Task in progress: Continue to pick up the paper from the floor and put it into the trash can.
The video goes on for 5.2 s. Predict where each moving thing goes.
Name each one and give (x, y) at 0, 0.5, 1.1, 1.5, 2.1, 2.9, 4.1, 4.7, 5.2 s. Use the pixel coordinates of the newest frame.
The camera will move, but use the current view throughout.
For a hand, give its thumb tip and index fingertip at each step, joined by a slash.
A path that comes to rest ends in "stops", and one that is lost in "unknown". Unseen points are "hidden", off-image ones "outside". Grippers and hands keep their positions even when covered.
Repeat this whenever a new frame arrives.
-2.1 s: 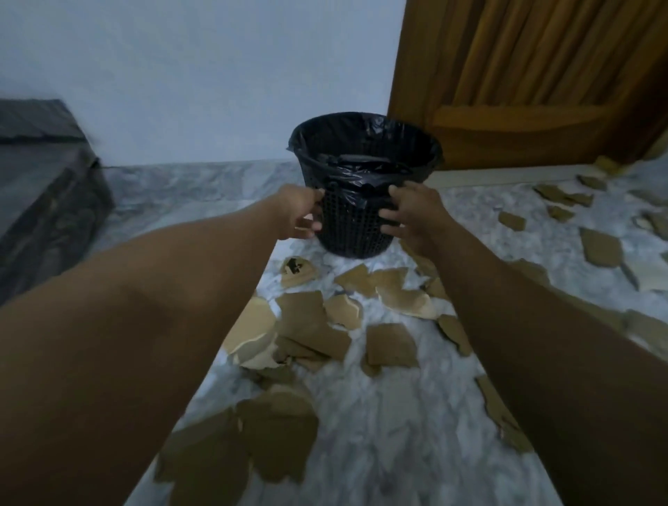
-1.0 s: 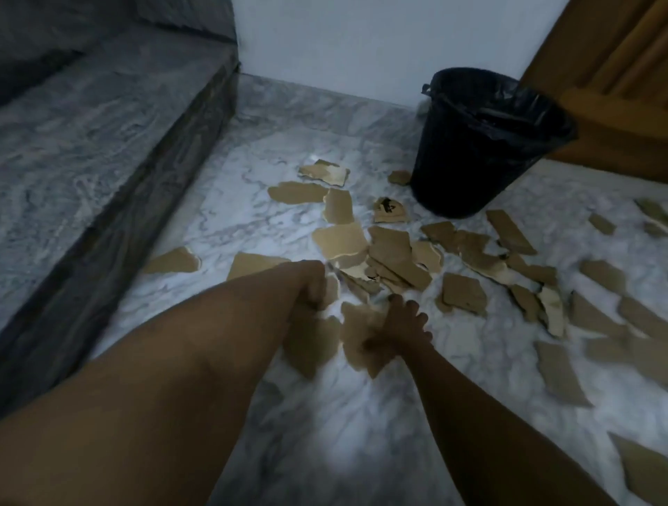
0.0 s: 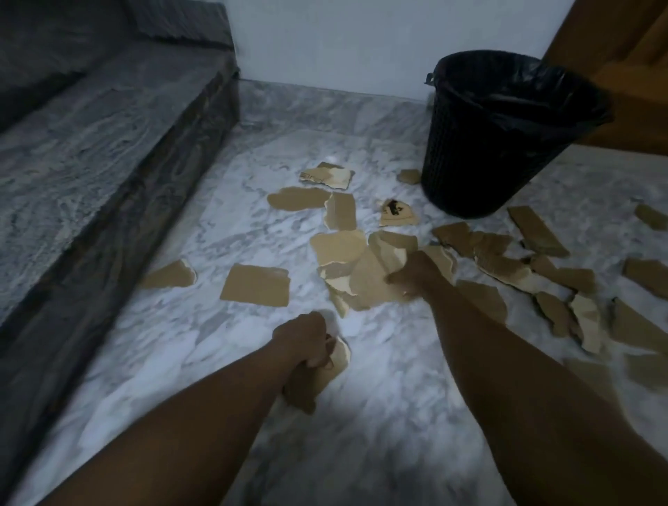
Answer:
bunch of torn cardboard with printed scrap: (316, 373) (309, 315) (323, 324) (306, 326) (300, 331) (305, 313) (339, 341) (266, 298) (241, 287)
stack of torn brown cardboard pieces: (376, 274) (378, 277) (385, 296) (364, 285) (395, 246) (406, 285) (393, 282) (335, 297) (327, 296)
left hand: (325, 357)/(312, 335) (326, 309)/(313, 300) (330, 319)/(322, 285) (320, 313)/(312, 296) (311, 324)/(316, 315) (314, 304)/(314, 292) (332, 331)/(330, 309) (271, 288)/(264, 280) (241, 279)/(232, 263)
right hand: (381, 279)/(403, 262) (391, 285)/(394, 275) (408, 268)/(402, 259) (362, 309)/(366, 277) (398, 259)/(407, 255) (402, 280)/(412, 279) (391, 274)/(403, 266) (333, 292)/(362, 285) (325, 293)/(352, 278)

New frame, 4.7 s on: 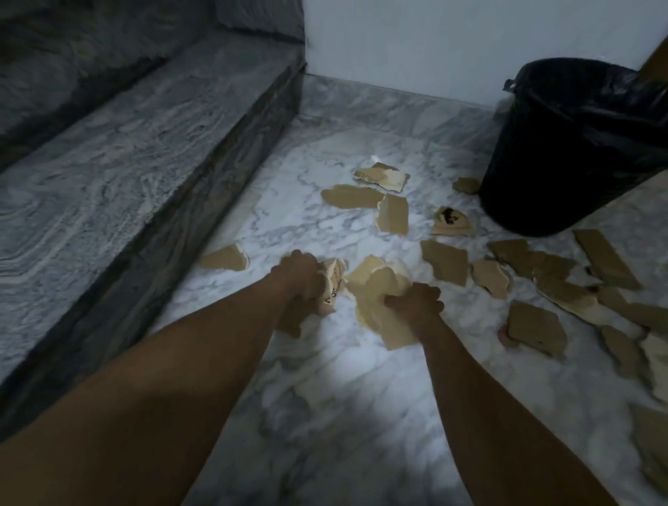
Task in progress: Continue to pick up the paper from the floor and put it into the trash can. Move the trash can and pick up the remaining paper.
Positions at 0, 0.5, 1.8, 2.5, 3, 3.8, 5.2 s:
bunch of torn cardboard with printed scrap: (316, 292) (295, 279) (435, 328) (413, 312) (416, 313) outside (565, 118)
stack of torn brown cardboard pieces: (382, 300) (374, 298) (531, 337) (490, 335) (491, 336) outside hidden
bunch of oblong cardboard scraps: (352, 197) (352, 197) (352, 197) (352, 197) (352, 197) (352, 197) (373, 200)
left hand: (320, 283)/(312, 273) (292, 270)/(284, 253) (453, 331)/(446, 301) (433, 313)/(415, 292) (437, 311)/(417, 293) outside (375, 200)/(379, 186)
right hand: (381, 295)/(410, 291) (372, 295)/(399, 283) (530, 330)/(544, 333) (488, 328)/(532, 323) (483, 333)/(518, 313) outside (496, 105)/(505, 102)

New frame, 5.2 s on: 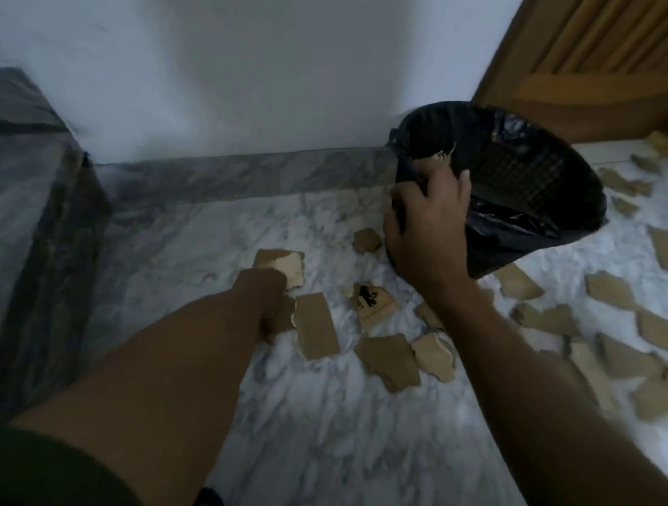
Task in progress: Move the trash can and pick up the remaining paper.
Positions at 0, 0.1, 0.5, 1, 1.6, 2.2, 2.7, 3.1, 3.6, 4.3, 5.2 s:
bunch of oblong cardboard scraps: (278, 315) (284, 316) (278, 278) (286, 285) (373, 360) (401, 382) (377, 375) (382, 329) (363, 275) (364, 282) (399, 379)
bunch of angular cardboard scraps: (315, 326) (315, 326) (316, 326) (362, 304) (450, 327) (440, 359) (417, 349) (449, 329) (409, 343) (428, 333) (446, 337)
cardboard scrap with black print: (372, 303) (372, 303) (372, 303) (397, 319) (433, 342) hidden hidden hidden hidden hidden hidden
left hand: (280, 318)/(275, 289) (289, 325)/(285, 292) (306, 283)/(285, 264) (297, 298)/(279, 265) (392, 366)/(386, 326) (406, 388)/(433, 326) (380, 379)/(401, 336) (382, 325)/(386, 294) (377, 280)/(380, 238) (375, 284)/(355, 247) (406, 386)/(398, 315)
right hand: (395, 207)/(402, 199) (350, 236)/(354, 226) (313, 336)/(322, 311) (366, 296)/(379, 286) (447, 312)/(455, 303) (432, 362)/(441, 359) (402, 351)/(414, 343) (445, 323)/(457, 317) (421, 340)/(422, 333) (432, 328)/(455, 318) (446, 326)/(454, 332)

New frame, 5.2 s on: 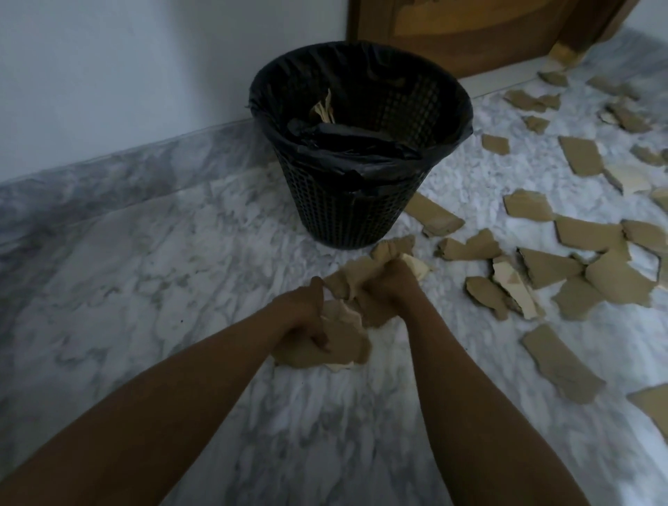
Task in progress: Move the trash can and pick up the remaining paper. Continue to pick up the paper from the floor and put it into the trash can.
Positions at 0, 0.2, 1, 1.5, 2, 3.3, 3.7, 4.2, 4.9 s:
black mesh trash can with liner: (357, 143) (357, 143) (357, 143) (357, 143) (357, 143) (418, 73) (519, 6) (465, 51) (459, 68)
bunch of oblong cardboard scraps: (326, 342) (329, 339) (345, 353) (343, 340) (433, 263) hidden hidden hidden hidden
bunch of angular cardboard scraps: (367, 289) (403, 274) (394, 263) (391, 286) (497, 239) hidden hidden hidden hidden
bunch of cardboard scraps with pale top piece: hidden hidden hidden hidden hidden hidden (402, 139) (402, 139) (386, 134)
left hand: (331, 347)/(319, 280) (333, 347)/(322, 291) (354, 323)/(350, 275) (340, 346)/(351, 279) (436, 271)/(424, 251) (353, 22)/(357, 33) (464, 29)/(462, 23) (440, 49)/(424, 30) (363, 166)/(359, 156)
right hand: (365, 279)/(376, 282) (397, 270)/(422, 266) (388, 251)/(402, 245) (379, 277)/(401, 251) (494, 228)/(511, 230) (539, 57)/(525, 54) (616, 26)/(604, 16) (518, 56)/(532, 34) (389, 150)/(392, 133)

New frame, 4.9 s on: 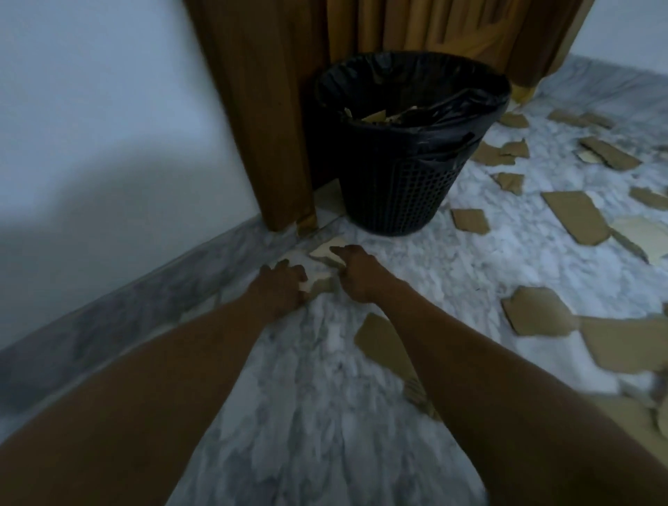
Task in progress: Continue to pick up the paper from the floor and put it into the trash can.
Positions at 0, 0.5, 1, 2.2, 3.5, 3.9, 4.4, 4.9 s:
bunch of pale and brown cardboard scraps: (311, 280) (298, 292) outside outside outside outside (519, 443) (473, 428)
bunch of cardboard scraps with pale top piece: (329, 251) (345, 269) (368, 347) (535, 475) outside outside (614, 430) (575, 377)
left hand: (308, 293)/(303, 274) (301, 303)/(281, 293) outside/(356, 486) outside outside outside/(565, 505) (528, 442)/(502, 379) (499, 412)/(465, 358)
right hand: (338, 271)/(338, 244) (331, 277)/(359, 257) (382, 369)/(395, 336) (533, 500)/(549, 445) outside outside (628, 405)/(618, 414) (563, 368)/(597, 346)

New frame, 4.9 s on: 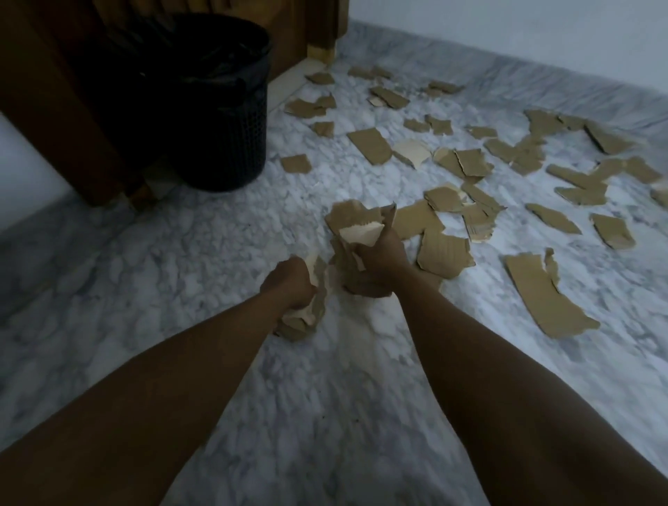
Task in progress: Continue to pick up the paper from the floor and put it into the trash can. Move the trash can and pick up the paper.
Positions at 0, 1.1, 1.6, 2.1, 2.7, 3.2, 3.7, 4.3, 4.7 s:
black mesh trash can with liner: (204, 102) (181, 96) (350, 21) outside (618, 105) (583, 102) (569, 103) stops
long corrugated cardboard piece: (547, 296) (547, 296) (547, 296) (547, 296) (547, 296) (547, 296) (539, 287) (531, 249) (540, 268)
wide brown cardboard piece: (445, 254) (445, 254) (445, 254) (445, 254) (445, 254) (445, 254) (448, 265) (455, 260) (449, 271)
left hand: (322, 286)/(297, 262) (144, 71)/(111, 44) unknown
right hand: (352, 242)/(373, 223) (200, 74)/(256, 80) unknown

